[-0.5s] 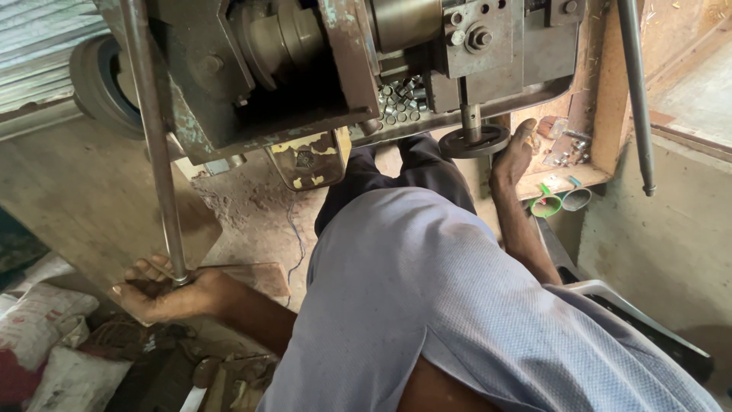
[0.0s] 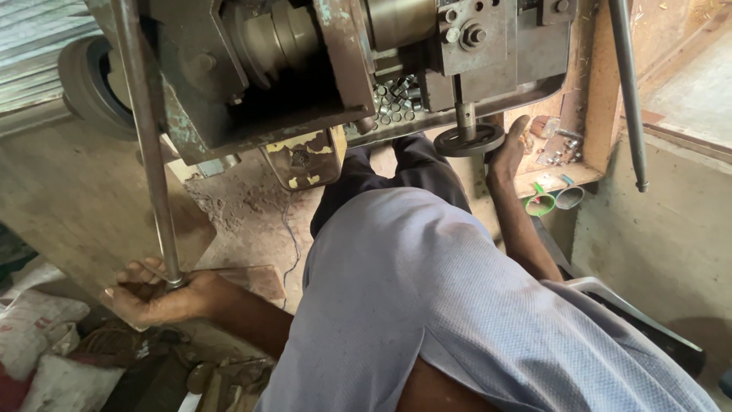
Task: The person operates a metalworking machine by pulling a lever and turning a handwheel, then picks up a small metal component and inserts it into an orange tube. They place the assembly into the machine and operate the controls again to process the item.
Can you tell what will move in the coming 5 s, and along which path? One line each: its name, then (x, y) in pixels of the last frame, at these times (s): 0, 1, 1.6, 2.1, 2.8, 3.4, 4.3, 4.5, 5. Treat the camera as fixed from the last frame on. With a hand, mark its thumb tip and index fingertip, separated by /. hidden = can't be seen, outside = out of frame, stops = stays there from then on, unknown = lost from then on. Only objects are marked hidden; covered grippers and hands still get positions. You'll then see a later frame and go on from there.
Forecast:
long steel lever: (151, 140) (168, 154) (144, 153) (151, 152) (144, 151) (145, 153) stops
left hand: (128, 303)/(110, 282) (133, 300)/(142, 278) (107, 308)/(99, 283) (115, 304)/(102, 280) (119, 313)/(105, 284) (129, 307)/(108, 285) (144, 284)/(104, 290) (132, 297)/(103, 286) (141, 286)/(107, 283)
right hand: (528, 121)/(489, 144) (460, 146)/(464, 138) (440, 159)/(442, 165) (524, 123)/(497, 146) (522, 119)/(484, 138) (478, 154)/(464, 157) (443, 158)/(447, 150) (482, 140)/(466, 158) (525, 121)/(492, 136)

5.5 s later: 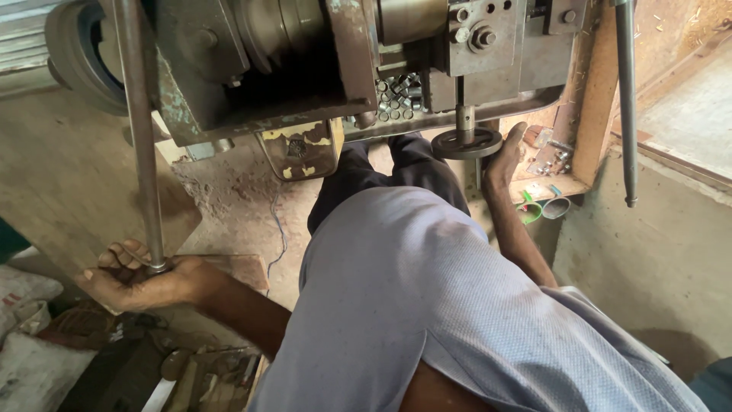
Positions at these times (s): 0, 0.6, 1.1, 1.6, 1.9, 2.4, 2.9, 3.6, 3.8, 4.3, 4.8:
left hand: (125, 279)/(86, 266) (131, 254)/(88, 264) (141, 256)/(100, 271) (101, 289)/(85, 270) (104, 296)/(87, 269) (103, 292)/(90, 263) (111, 289)/(93, 267) (139, 277)/(106, 280) (123, 266)/(100, 277) (108, 280)/(92, 267) (129, 275)/(95, 272)
right hand: (528, 128)/(495, 133) (484, 156)/(470, 162) (449, 151)/(447, 144) (444, 163)/(441, 163) (518, 135)/(486, 141) (525, 130)/(495, 130) (482, 141)/(462, 157) (451, 152)/(447, 148) (449, 156)/(445, 147) (446, 162)/(446, 162) (523, 136)/(492, 138)

